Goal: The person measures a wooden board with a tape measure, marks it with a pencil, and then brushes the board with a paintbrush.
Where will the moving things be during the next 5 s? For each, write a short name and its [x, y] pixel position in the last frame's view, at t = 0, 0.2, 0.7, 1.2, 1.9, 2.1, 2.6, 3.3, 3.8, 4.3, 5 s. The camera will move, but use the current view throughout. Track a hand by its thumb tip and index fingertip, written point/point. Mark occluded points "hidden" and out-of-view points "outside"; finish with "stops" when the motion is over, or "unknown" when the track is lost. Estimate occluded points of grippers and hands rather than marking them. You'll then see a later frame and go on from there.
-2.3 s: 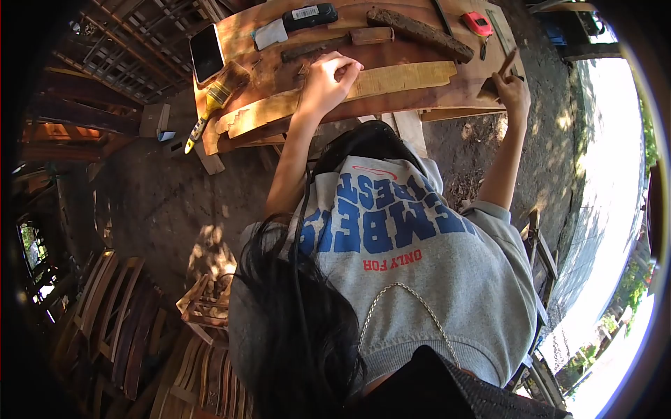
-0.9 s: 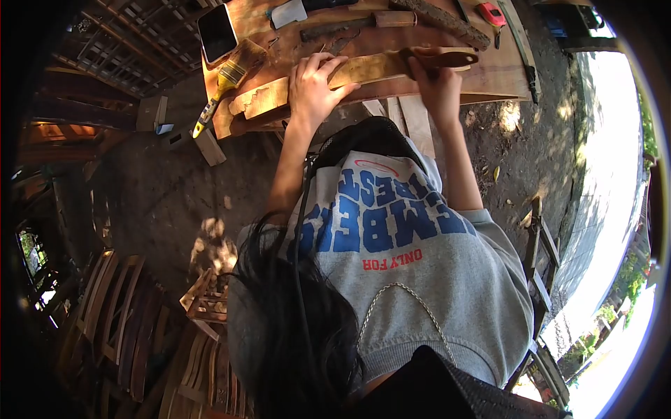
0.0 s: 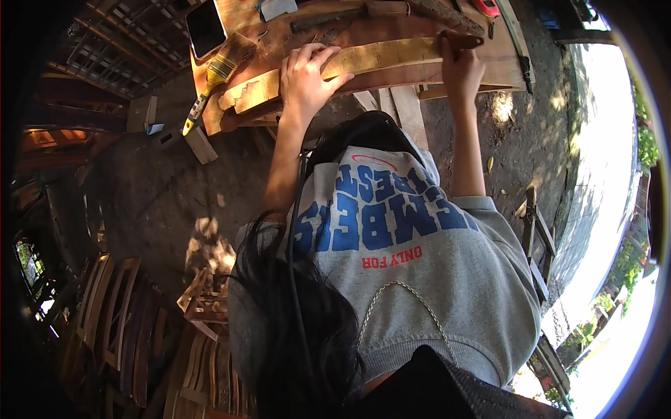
wooden-handled brush: [459, 42] [420, 47] [409, 48] [428, 47] [368, 67] [460, 49] [411, 48] [455, 47] [466, 48] [474, 54] [401, 58]
left hand: [349, 75]/[336, 50] [348, 75]/[336, 49] [350, 75]/[337, 50] [350, 74]/[337, 50] [349, 76]/[339, 51] [351, 74]/[339, 50] [348, 76]/[335, 51] [336, 80]/[323, 56] [323, 83]/[312, 58] stops
right hand: [443, 40]/[448, 36] [406, 46]/[410, 37] [393, 48]/[397, 41] [412, 48]/[415, 43] [361, 66]/[364, 56] [434, 46]/[439, 37] [395, 49]/[394, 40] [440, 42]/[440, 33] [447, 42]/[444, 33] [455, 48]/[455, 38] [400, 63]/[396, 44]

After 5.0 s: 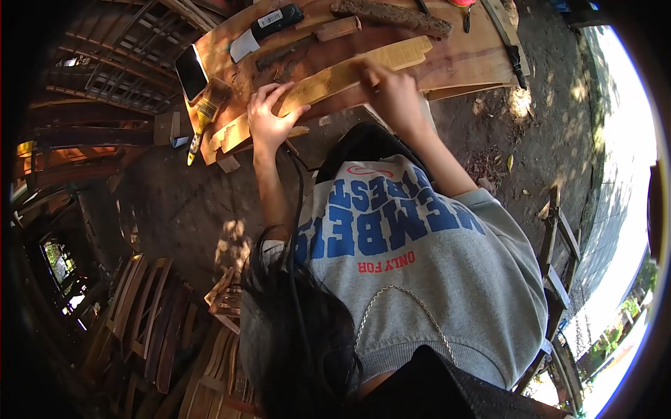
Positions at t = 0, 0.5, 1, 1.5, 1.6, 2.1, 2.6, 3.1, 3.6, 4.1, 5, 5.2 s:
wooden-handled brush: [368, 74] [382, 68] [404, 57] [422, 41] [378, 60] [431, 46] [433, 49] [316, 93] [221, 142] [207, 147] [228, 122] [280, 77]
curved wooden board: [322, 84] [316, 86] [320, 84] [316, 86] [316, 86] [315, 86] [311, 88] [301, 93] [302, 95] [303, 95] [281, 97] [276, 97]
left hand: [307, 107]/[292, 84] [303, 108]/[288, 87] [308, 107]/[291, 85] [306, 108]/[290, 86] [306, 107]/[290, 86] [305, 108]/[288, 87] [303, 109]/[288, 88] [320, 110]/[299, 77] [238, 128]/[230, 132] [224, 137]/[212, 131] [237, 113]/[235, 124] [289, 79]/[282, 84]
right hand: [369, 79]/[361, 61] [376, 66]/[372, 55] [397, 57]/[393, 45] [407, 46]/[406, 33] [377, 63]/[371, 43] [405, 43]/[410, 34] [402, 48]/[407, 38] [299, 107]/[299, 79] [359, 61]/[360, 52] [361, 61]/[358, 54] [326, 68]/[326, 62] [324, 70]/[324, 63]

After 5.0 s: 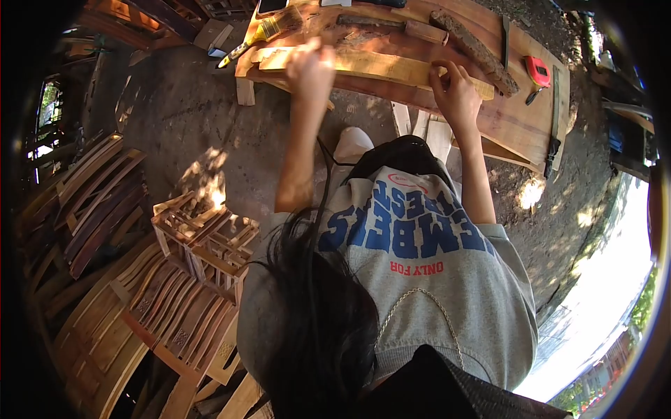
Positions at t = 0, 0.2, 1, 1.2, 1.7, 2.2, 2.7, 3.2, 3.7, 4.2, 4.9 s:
wooden-handled brush: [310, 52] [394, 49] [317, 44] [256, 52] [286, 54] [366, 69] [377, 66] [269, 60] [277, 55] [361, 69] [335, 60]
curved wooden board: [377, 65] [372, 62] [387, 74] [385, 74] [389, 75] stops
left hand: [326, 50]/[314, 59] [401, 57]/[389, 56] [342, 51]/[334, 56] [274, 52]/[267, 60] [315, 55]/[309, 54] [379, 67]/[367, 74] [391, 69]/[376, 75] [287, 59]/[277, 73] [313, 63]/[302, 64] [375, 73]/[365, 75] [355, 69]/[346, 67]
right hand: [434, 72]/[437, 67] [431, 71]/[434, 66] [452, 84]/[454, 78] [452, 85]/[454, 79] stops

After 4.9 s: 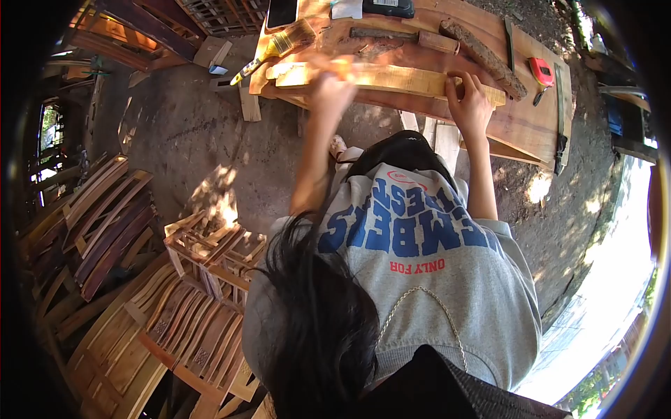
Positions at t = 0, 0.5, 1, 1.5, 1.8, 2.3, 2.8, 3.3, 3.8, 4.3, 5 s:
wooden-handled brush: [331, 66] [426, 82] [334, 68] [253, 83] [267, 85] [316, 62] [397, 84] [376, 61] [290, 64] [268, 68] [272, 68]
left hand: [351, 73]/[343, 72] [431, 83]/[421, 83] [341, 67]/[335, 74] [281, 72]/[273, 82] [288, 73]/[276, 87] [342, 63]/[336, 68] [399, 76]/[390, 76] [369, 64]/[359, 62] [316, 60]/[308, 66] [295, 63]/[287, 74] [291, 63]/[281, 75]

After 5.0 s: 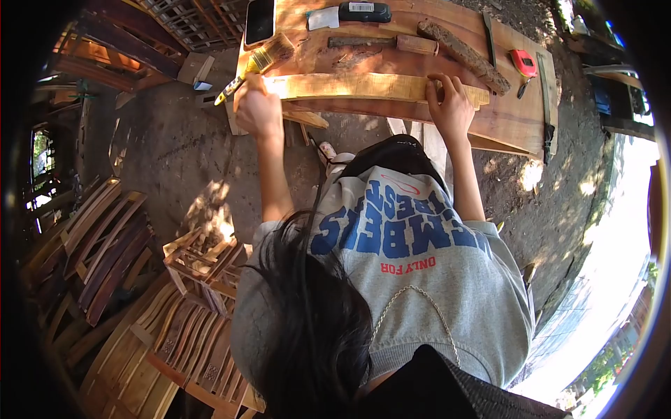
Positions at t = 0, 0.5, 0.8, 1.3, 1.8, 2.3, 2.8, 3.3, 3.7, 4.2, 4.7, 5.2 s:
wooden-handled brush: [255, 85] [303, 80] [316, 79] [251, 86] [276, 88] [309, 92] [257, 76] [395, 90] [303, 74] [491, 115] [471, 107] [464, 115]
curved wooden board: [372, 86] [377, 86] [376, 86] [375, 86] [371, 86] [374, 94] [378, 84] [372, 82] [381, 86] [391, 87] [407, 87] [415, 89]
left hand: [273, 78]/[264, 91] [318, 73]/[310, 78] [325, 75]/[316, 78] [276, 81]/[266, 87] [299, 79]/[292, 81] [328, 80]/[318, 75] [281, 71]/[273, 78] [403, 85]/[396, 80] [322, 68]/[310, 64] [387, 101]/[383, 71] [395, 95]/[398, 73] [399, 97]/[404, 76]
right hand: [431, 84]/[432, 79] [432, 85]/[433, 79] [431, 84]/[433, 79] [431, 83]/[432, 79] [421, 90]/[430, 73] [437, 104]/[447, 96] [447, 88]/[452, 94] [449, 87]/[456, 95] [447, 86]/[455, 92] [479, 98]/[476, 91] [464, 93]/[460, 85] [458, 102]/[459, 93]

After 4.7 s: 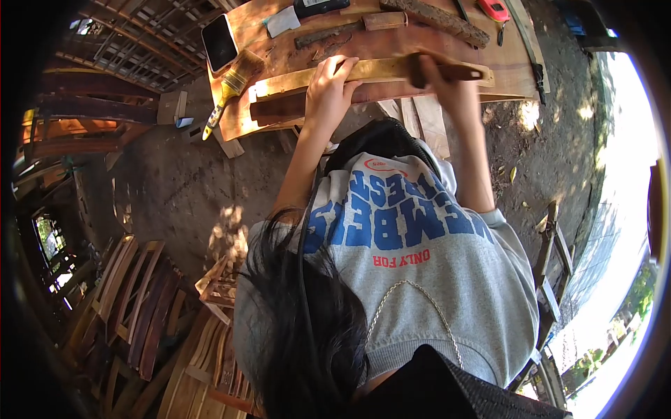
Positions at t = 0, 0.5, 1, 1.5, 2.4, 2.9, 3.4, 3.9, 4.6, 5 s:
wooden-handled brush: [440, 71] [435, 82] [396, 86] [422, 105] [461, 105] [416, 115] [419, 123] [436, 139] [390, 135] [432, 137]
curved wooden board: [369, 70] [378, 70] [378, 70] [380, 71] [389, 71] [407, 77] [429, 92] [441, 103] [446, 105] [438, 100]
left hand: [359, 82]/[355, 59] [365, 83]/[362, 60] [362, 81]/[361, 58] [345, 85]/[332, 63] [355, 86]/[343, 64] [325, 100]/[304, 68] [346, 107]/[339, 86] [364, 116]/[362, 95] [359, 119]/[359, 97] [357, 115]/[349, 94]
right hand: [428, 59]/[421, 52] [425, 71]/[422, 60] [393, 81]/[397, 67] [417, 96]/[415, 88] [454, 92]/[452, 88] [411, 101]/[412, 97] [409, 113]/[411, 108] [418, 124]/[420, 122] [387, 130]/[387, 122] [430, 120]/[430, 114]

